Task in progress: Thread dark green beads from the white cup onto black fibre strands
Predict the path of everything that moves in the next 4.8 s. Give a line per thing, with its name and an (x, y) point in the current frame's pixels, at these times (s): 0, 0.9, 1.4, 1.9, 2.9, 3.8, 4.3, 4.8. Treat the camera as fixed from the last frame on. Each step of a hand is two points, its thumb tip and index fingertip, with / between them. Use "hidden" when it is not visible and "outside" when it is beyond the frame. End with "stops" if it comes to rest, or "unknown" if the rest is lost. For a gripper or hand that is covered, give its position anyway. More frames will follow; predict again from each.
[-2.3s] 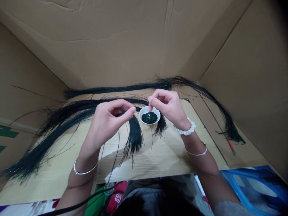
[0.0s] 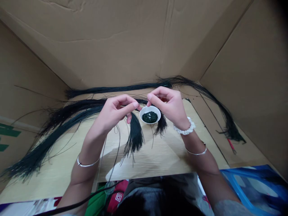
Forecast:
thin dark fibre strand with beads: (139, 104) (133, 101) (132, 102) (132, 101) (133, 102) (132, 102) (134, 104) (134, 105)
left hand: (140, 104)/(138, 108) (133, 102)/(133, 104) (134, 104)/(132, 105) (133, 103)/(131, 105) (134, 104)/(132, 105) (132, 104)/(131, 105) (134, 107)/(132, 107) (134, 107)/(132, 107)
right hand: (147, 96)/(149, 101) (152, 99)/(151, 102) (148, 113)/(147, 116) (148, 98)/(146, 98) (150, 94)/(149, 96) (149, 95)/(149, 97) (148, 100)/(148, 100) (148, 102)/(148, 101)

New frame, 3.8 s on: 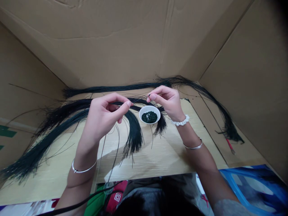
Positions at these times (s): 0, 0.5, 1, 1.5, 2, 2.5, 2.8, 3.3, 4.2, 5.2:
thin dark fibre strand with beads: (131, 103) (133, 104) (134, 105) (134, 105) (135, 107) (139, 112) (138, 108) (138, 101) (138, 104) (137, 103)
small dark green bead: (148, 96) (148, 100) (147, 100) (147, 101) (147, 103) (143, 111) hidden hidden hidden hidden
left hand: (132, 104)/(130, 106) (134, 107)/(131, 108) (134, 108)/(132, 108) (134, 108)/(132, 109) (136, 110)/(135, 113) (140, 113)/(139, 116) (138, 109)/(136, 110) (135, 102)/(137, 103) (137, 106)/(133, 113) (131, 94)/(138, 106)
right hand: (149, 95)/(149, 97) (148, 101)/(147, 100) (147, 102)/(148, 102) (147, 103)/(147, 103) (148, 106)/(149, 106) (143, 114)/(144, 113) (143, 109)/(144, 111) (151, 95)/(152, 101) (156, 90)/(157, 97) (156, 92)/(156, 98)

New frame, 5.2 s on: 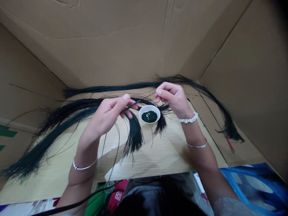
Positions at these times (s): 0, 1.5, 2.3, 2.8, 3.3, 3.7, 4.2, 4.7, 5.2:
left hand: (131, 94)/(138, 106) (138, 102)/(138, 104) (136, 98)/(136, 101) (135, 96)/(136, 100) (137, 99)/(136, 94) (136, 99)/(135, 96) (136, 100)/(135, 94) (137, 98)/(134, 93) (138, 100)/(135, 92)
right hand: (155, 91)/(156, 97) (135, 106)/(137, 107) (133, 109)/(135, 109) (133, 108)/(135, 109) (133, 108)/(135, 110) (133, 108)/(135, 110) (133, 108)/(135, 110) (133, 108)/(135, 109) (134, 106)/(137, 108)

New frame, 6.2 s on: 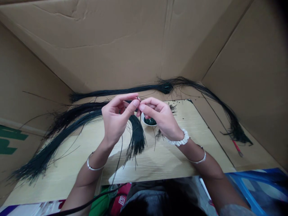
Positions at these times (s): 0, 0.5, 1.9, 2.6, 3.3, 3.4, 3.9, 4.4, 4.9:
thin dark fibre strand with beads: (139, 103) (138, 103) (137, 105) (137, 104) (136, 108) (136, 108) (139, 105) (122, 100) (122, 107)
left hand: (140, 101)/(137, 95) (138, 101)/(137, 96) (135, 102)/(136, 102) (134, 100)/(136, 101) (135, 111)/(138, 108) (135, 112)/(137, 109) (138, 106)/(137, 103) (113, 99)/(112, 94) (102, 86)/(80, 63)
right hand: (138, 106)/(138, 107) (139, 105)/(139, 107) (136, 108)/(138, 109) (137, 106)/(140, 109) (137, 110)/(138, 114) (137, 109)/(138, 113) (142, 108)/(135, 105) (138, 106)/(130, 93) (126, 111)/(123, 116)

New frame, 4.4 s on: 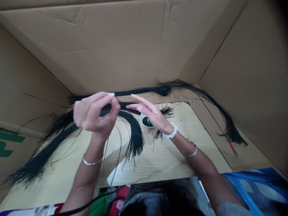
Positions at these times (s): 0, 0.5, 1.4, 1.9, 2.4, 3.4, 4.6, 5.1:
thin dark fibre strand with beads: (121, 102) (121, 109) (124, 100) (207, 82) (197, 83) hidden hidden hidden
left hand: (112, 101)/(111, 96) (102, 89)/(81, 67) (129, 98)/(131, 101) (139, 102)/(140, 104) (149, 73)/(147, 76) unknown
right hand: (137, 108)/(128, 95) (125, 113)/(122, 118) (126, 112)/(120, 109) (221, 77)/(216, 79) (232, 112)/(226, 109) unknown

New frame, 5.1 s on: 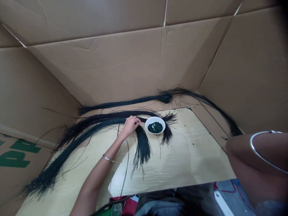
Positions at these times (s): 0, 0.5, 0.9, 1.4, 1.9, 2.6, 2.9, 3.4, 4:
thin black fibre strand: (139, 122) (131, 110) (136, 113) (141, 111) stops
thin dark green fibre strand: hidden hidden hidden hidden hidden hidden hidden (149, 143) (139, 111)
left hand: (141, 122)/(142, 123) (134, 110)/(133, 110) (136, 112)/(136, 111) (147, 147)/(149, 147) (146, 145)/(146, 149) (147, 145)/(147, 148) (149, 146)/(149, 148) (149, 143)/(149, 145) (141, 109)/(140, 110)

